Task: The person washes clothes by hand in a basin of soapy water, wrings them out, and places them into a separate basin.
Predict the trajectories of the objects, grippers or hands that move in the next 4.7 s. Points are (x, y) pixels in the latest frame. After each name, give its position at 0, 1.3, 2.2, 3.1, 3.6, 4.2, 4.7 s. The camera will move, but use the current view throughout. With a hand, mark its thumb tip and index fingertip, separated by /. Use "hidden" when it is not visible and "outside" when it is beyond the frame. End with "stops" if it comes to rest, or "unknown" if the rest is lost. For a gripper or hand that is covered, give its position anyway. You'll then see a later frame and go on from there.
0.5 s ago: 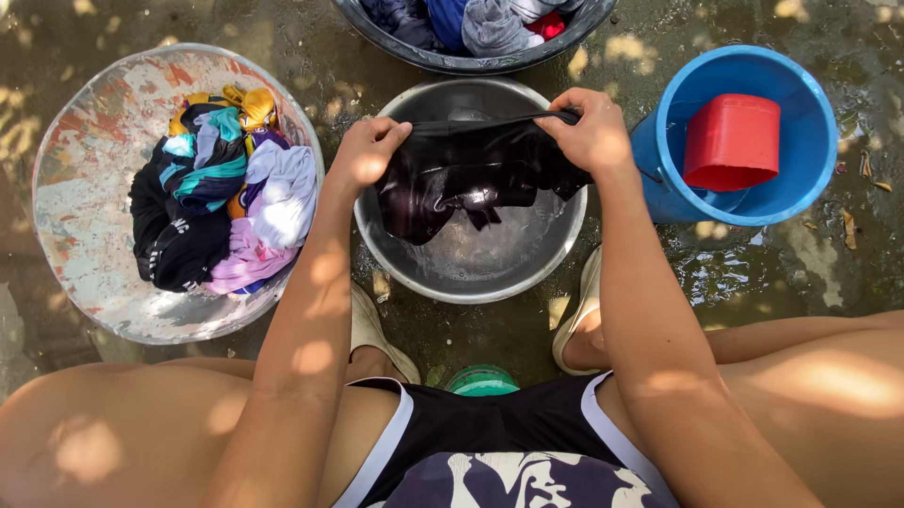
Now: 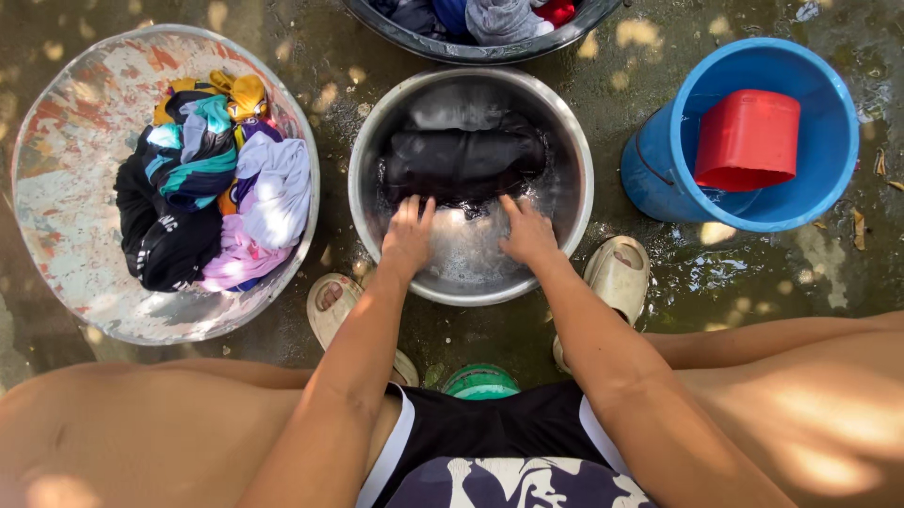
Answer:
black garment with gray waistband: (463, 164) (495, 121) (478, 177) (505, 124) (505, 169) (470, 170) (466, 188)
left hand: (433, 241)/(431, 203) (352, 71)/(355, 55) (439, 250)/(439, 221) (509, 107)/(499, 60) (466, 176)/(450, 161) (458, 214)/(441, 160) (450, 224)/(436, 181)
right hand: (503, 241)/(504, 197) (644, 55)/(645, 25) (514, 250)/(488, 218) (514, 93)/(506, 64) (575, 92)/(566, 109) (485, 209)/(488, 166) (488, 214)/(511, 173)

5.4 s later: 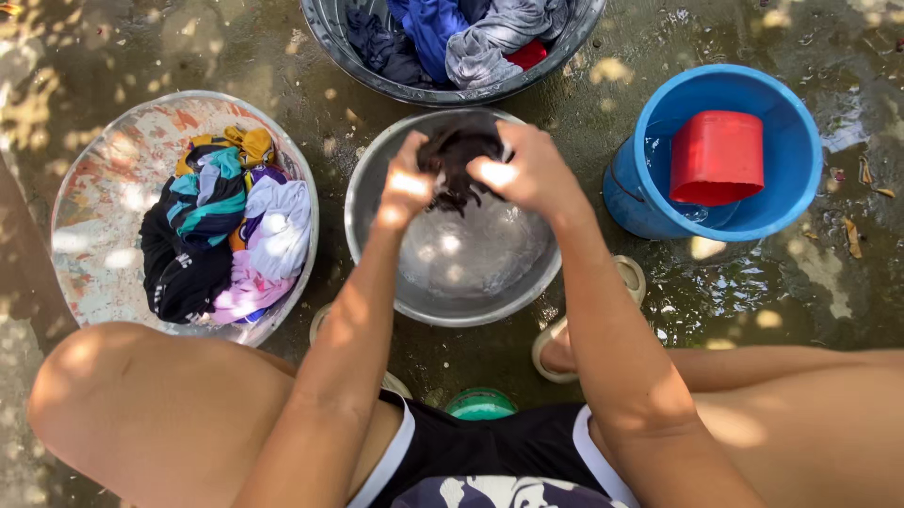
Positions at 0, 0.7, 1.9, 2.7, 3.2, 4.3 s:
black garment with gray waistband: (460, 161) (453, 221) (450, 202) (447, 222) (454, 194) (390, 250)
left hand: (439, 176)/(439, 143) (429, 261)/(432, 224) (449, 217)/(456, 185) (415, 223)/(423, 194) (436, 195)/(436, 170) (391, 214)/(407, 216)
right hand: (477, 172)/(483, 145) (481, 241)/(480, 203) (502, 193)/(489, 196) (454, 181)/(443, 193) (485, 169)/(448, 172) (394, 267)/(369, 257)

